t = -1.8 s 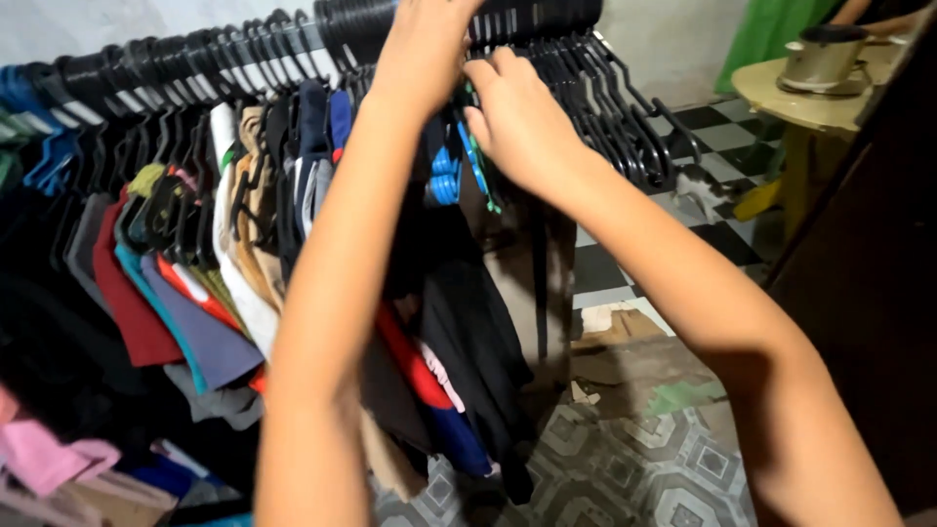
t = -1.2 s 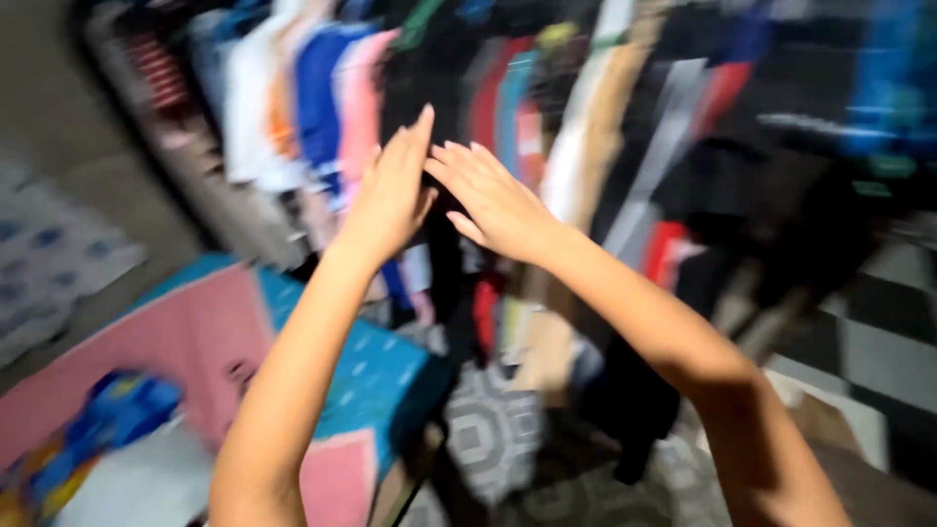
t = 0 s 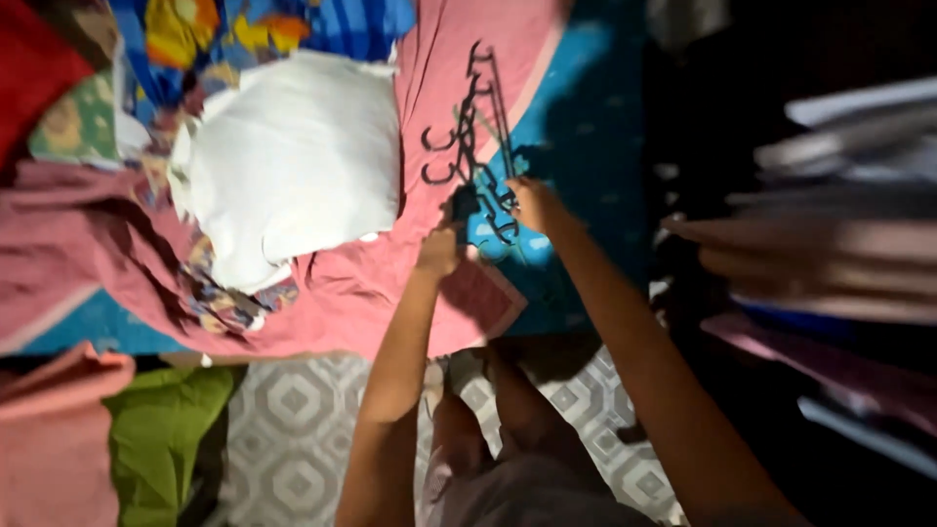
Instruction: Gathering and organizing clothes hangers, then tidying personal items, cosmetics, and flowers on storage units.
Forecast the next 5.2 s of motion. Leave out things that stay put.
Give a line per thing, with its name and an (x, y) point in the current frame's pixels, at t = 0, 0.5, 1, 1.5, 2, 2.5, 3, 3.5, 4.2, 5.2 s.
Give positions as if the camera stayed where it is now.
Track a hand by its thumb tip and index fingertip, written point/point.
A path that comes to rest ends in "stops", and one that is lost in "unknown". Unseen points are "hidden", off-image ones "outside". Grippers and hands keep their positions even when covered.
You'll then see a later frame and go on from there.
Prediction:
bunch of black hangers: (483, 143) (480, 144) (488, 171) (486, 195) (478, 215) (495, 198) (648, 278) outside outside outside
left hand: (463, 248)/(464, 228) (474, 244)/(473, 230) (484, 217)/(479, 210) (488, 230)/(487, 223) (461, 238)/(469, 240) (472, 220)/(478, 230) (636, 274)/(632, 263) outside outside unknown
right hand: (511, 210)/(504, 182) (492, 185)/(490, 169) (501, 220)/(502, 206) (489, 252)/(493, 246) (473, 264)/(472, 247) (485, 253)/(488, 226) (686, 309)/(699, 294) outside outside outside

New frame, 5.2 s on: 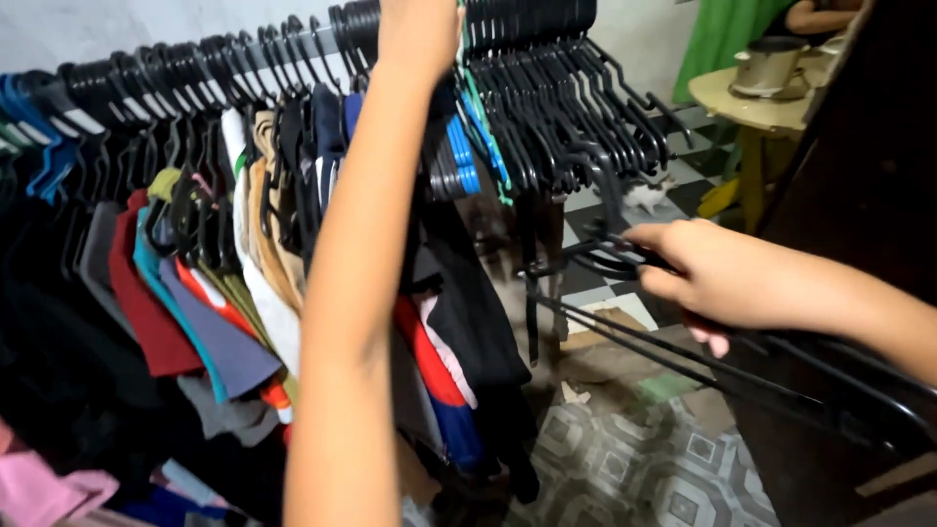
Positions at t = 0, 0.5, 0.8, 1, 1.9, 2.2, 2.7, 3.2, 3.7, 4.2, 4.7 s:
bunch of black hangers: (695, 322) (653, 253) (640, 242) (635, 241) (618, 204) (573, 157) (524, 128) (531, 126) (537, 113) (525, 124) (510, 144)
right hand: (633, 276)/(621, 258) (582, 206)/(575, 197) (556, 208)/(579, 215) (566, 211)/(579, 219) (564, 175)/(593, 195) (525, 127)/(544, 152) (476, 87)/(493, 105) (489, 76)/(491, 71) (481, 58)/(485, 65) (488, 100)/(488, 94) (481, 141)/(474, 122)

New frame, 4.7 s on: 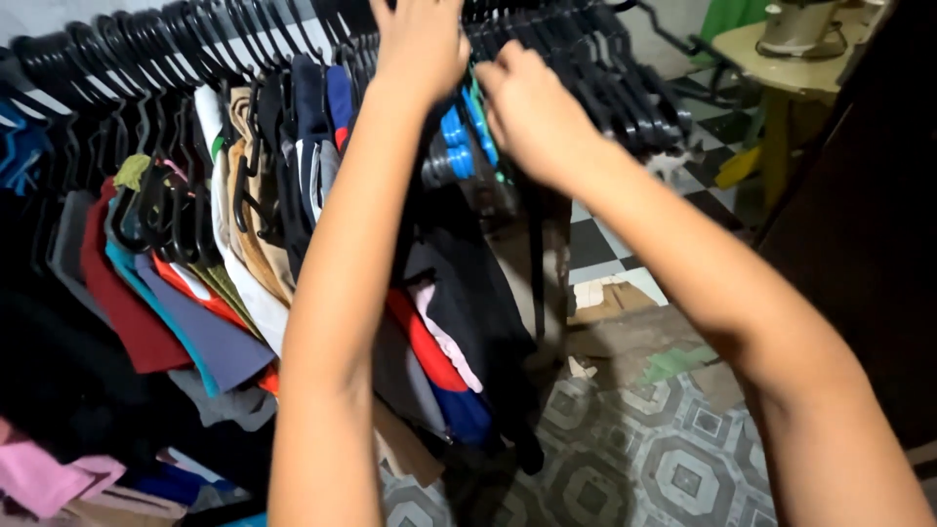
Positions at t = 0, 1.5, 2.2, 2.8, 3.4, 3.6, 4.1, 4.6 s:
bunch of green hangers: hidden outside outside outside outside outside outside (241, 485)
right hand: (501, 107)/(492, 83) outside outside outside outside outside outside (310, 475)/(315, 457)

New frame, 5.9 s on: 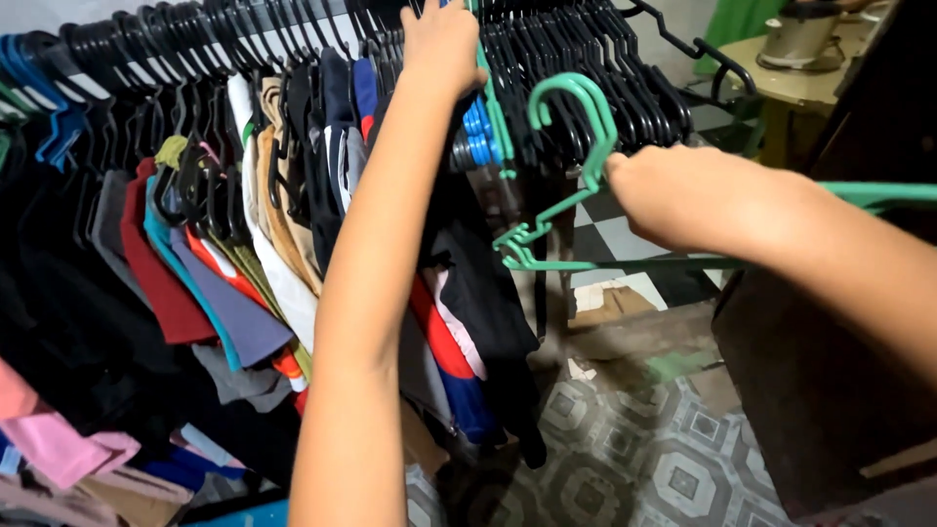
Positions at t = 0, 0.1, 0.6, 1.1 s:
bunch of green hangers: (644, 212) (635, 183) (615, 168) (589, 92)
left hand: (481, 71)/(469, 37) (482, 62)/(478, 34) (510, 48)/(508, 27) (497, 53)/(499, 30)
right hand: (651, 196)/(643, 189) (640, 177)/(633, 173) (626, 169)/(628, 170) (539, 90)/(542, 85)

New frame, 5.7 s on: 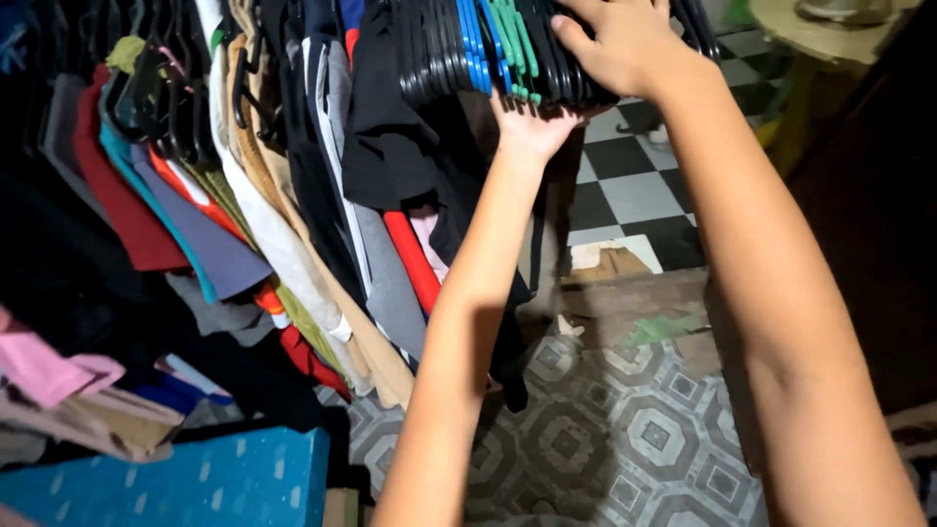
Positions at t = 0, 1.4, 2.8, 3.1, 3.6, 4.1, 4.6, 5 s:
left hand: (497, 66)/(551, 44) outside outside outside outside outside outside outside

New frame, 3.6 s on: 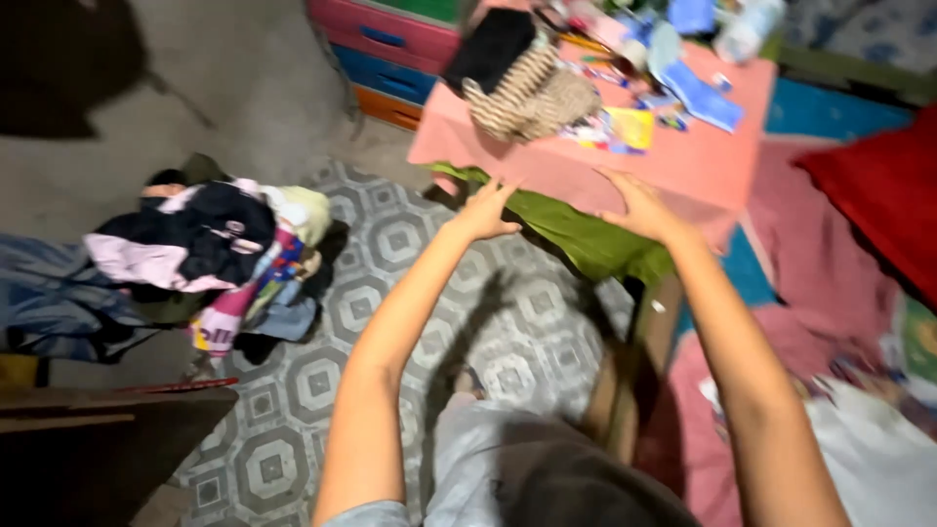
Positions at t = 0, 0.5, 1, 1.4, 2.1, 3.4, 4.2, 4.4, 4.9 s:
black pouch: (489, 48) (489, 48) (489, 48) (489, 48) (489, 48) (530, 31) (534, 56) stops
left hand: (516, 233)/(523, 174) (424, 179)/(417, 125) (363, 156)/(339, 105) (328, 135)/(293, 92) (338, 63)/(325, 20) (488, 106)/(517, 92) (489, 129)/(518, 117) stops
right hand: (596, 218)/(595, 166) (479, 158)/(458, 108) (387, 118)/(356, 76) (352, 84)/(313, 54) (387, 44)/(363, 7) (543, 135)/(555, 110) (543, 130)/(557, 100) stops

